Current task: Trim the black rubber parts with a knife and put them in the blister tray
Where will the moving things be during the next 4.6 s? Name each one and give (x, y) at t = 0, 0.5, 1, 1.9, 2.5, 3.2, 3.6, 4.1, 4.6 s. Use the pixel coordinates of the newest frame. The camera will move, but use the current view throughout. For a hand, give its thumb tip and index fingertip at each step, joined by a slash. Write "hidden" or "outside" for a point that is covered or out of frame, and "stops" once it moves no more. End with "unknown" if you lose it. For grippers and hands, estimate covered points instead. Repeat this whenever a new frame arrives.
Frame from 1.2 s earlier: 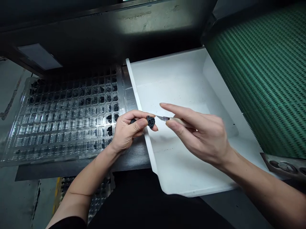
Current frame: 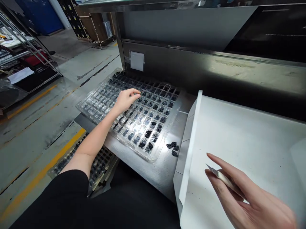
utility knife: (226, 181) (222, 181) (268, 200) (266, 186) (263, 188) (269, 189) (265, 187) (265, 187) (274, 189)
black rubber part: hidden hidden hidden (246, 166) (240, 164) (238, 160) (240, 164) (241, 169) (238, 165)
left hand: (140, 95)/(140, 94) (139, 91)/(139, 93) (295, 194)/(283, 167) (259, 164)/(258, 164) (244, 175)/(252, 163) (241, 167)/(245, 159) (236, 180)/(248, 154) (239, 178)/(256, 169) (235, 174)/(242, 159)
right hand: (213, 172)/(211, 154) (208, 175)/(204, 157) (228, 181)/(234, 170) (257, 169)/(241, 173) (256, 165)/(240, 178) (254, 168)/(231, 172) (250, 168)/(234, 172) (250, 170)/(230, 167) (251, 169)/(233, 171)

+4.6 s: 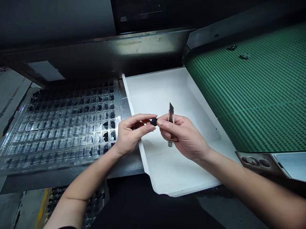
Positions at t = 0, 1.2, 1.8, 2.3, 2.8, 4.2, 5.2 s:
utility knife: (171, 124) (164, 124) (164, 125) (170, 124) (173, 124) (168, 138) (170, 122)
black rubber part: (154, 122) (147, 119) (147, 119) (148, 122) (109, 113) hidden hidden
left hand: (156, 128)/(154, 116) (147, 118)/(150, 115) (146, 116)/(149, 115) (149, 119)/(152, 117) (107, 114)/(112, 110) (148, 114)/(159, 94) (155, 129)/(154, 118)
right hand: (155, 121)/(156, 127) (156, 125)/(151, 113) (157, 124)/(153, 112) (160, 123)/(157, 108) (159, 123)/(161, 104) (155, 135)/(151, 133) (154, 122)/(154, 124)

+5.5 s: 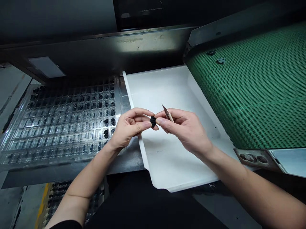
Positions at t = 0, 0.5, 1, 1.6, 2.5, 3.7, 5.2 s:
utility knife: (170, 117) (164, 123) (159, 124) (160, 124) (171, 120) (163, 129) (179, 126)
black rubber part: (153, 121) (146, 118) (146, 120) (146, 120) (152, 126) hidden hidden
left hand: (153, 123)/(153, 115) (145, 119)/(145, 113) (146, 120)/(145, 114) (145, 120)/(145, 114) (153, 129)/(151, 120) (68, 110)/(68, 108) (131, 102)/(161, 101)
right hand: (155, 118)/(153, 121) (156, 122)/(153, 112) (156, 123)/(150, 114) (155, 125)/(150, 114) (160, 121)/(162, 128) (155, 134)/(156, 131) (158, 126)/(158, 127)

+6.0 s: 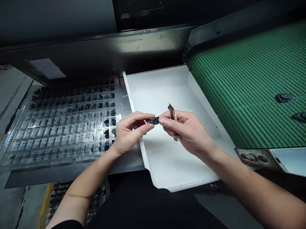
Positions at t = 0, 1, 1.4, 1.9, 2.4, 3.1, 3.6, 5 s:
utility knife: (174, 120) (170, 121) (163, 124) (162, 125) (162, 125) (169, 126) (169, 128) (155, 146)
black rubber part: (154, 120) (146, 118) (146, 119) (146, 121) (145, 121) (148, 125) (154, 128) hidden
left hand: (154, 126)/(155, 116) (146, 117)/(148, 112) (147, 119)/(146, 116) (146, 120)/(145, 118) (144, 119)/(144, 118) (148, 125)/(148, 120) (156, 132)/(156, 125) unknown
right hand: (157, 120)/(158, 126) (162, 120)/(157, 113) (156, 123)/(152, 112) (156, 125)/(150, 114) (156, 125)/(152, 113) (154, 126)/(154, 124) (159, 126)/(158, 129) (154, 137)/(153, 141)

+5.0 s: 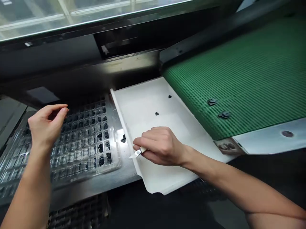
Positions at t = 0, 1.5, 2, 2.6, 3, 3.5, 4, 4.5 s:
utility knife: (141, 151) (151, 155) (151, 154) (149, 149) (149, 151) (144, 149) (231, 163) (275, 158)
right hand: (138, 142)/(139, 146) (150, 141)/(153, 146) (150, 141)/(153, 146) (147, 143)/(148, 144) (149, 145)/(149, 145) (144, 141)/(146, 142) (226, 147)/(218, 139) (250, 137)/(261, 137)

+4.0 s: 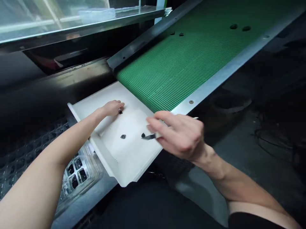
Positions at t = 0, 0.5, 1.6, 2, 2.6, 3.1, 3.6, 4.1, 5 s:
utility knife: (158, 135) (182, 121) (175, 151) (155, 141) (159, 144) (172, 119) (180, 125) (183, 126) (163, 159)
left hand: (117, 110)/(120, 111) (116, 111)/(118, 112) (111, 108)/(114, 107) (108, 107)/(110, 105) (105, 108)/(108, 106) (106, 108)/(108, 106) (107, 109)/(109, 107) (107, 110)/(110, 108) (117, 115)/(120, 112)
right hand: (154, 125)/(147, 121) (170, 113)/(173, 111) (163, 135)/(162, 132) (156, 137)/(150, 131) (159, 133)/(154, 128) (179, 110)/(177, 117) (186, 113)/(182, 123) (185, 113)/(180, 123) (153, 143)/(149, 143)

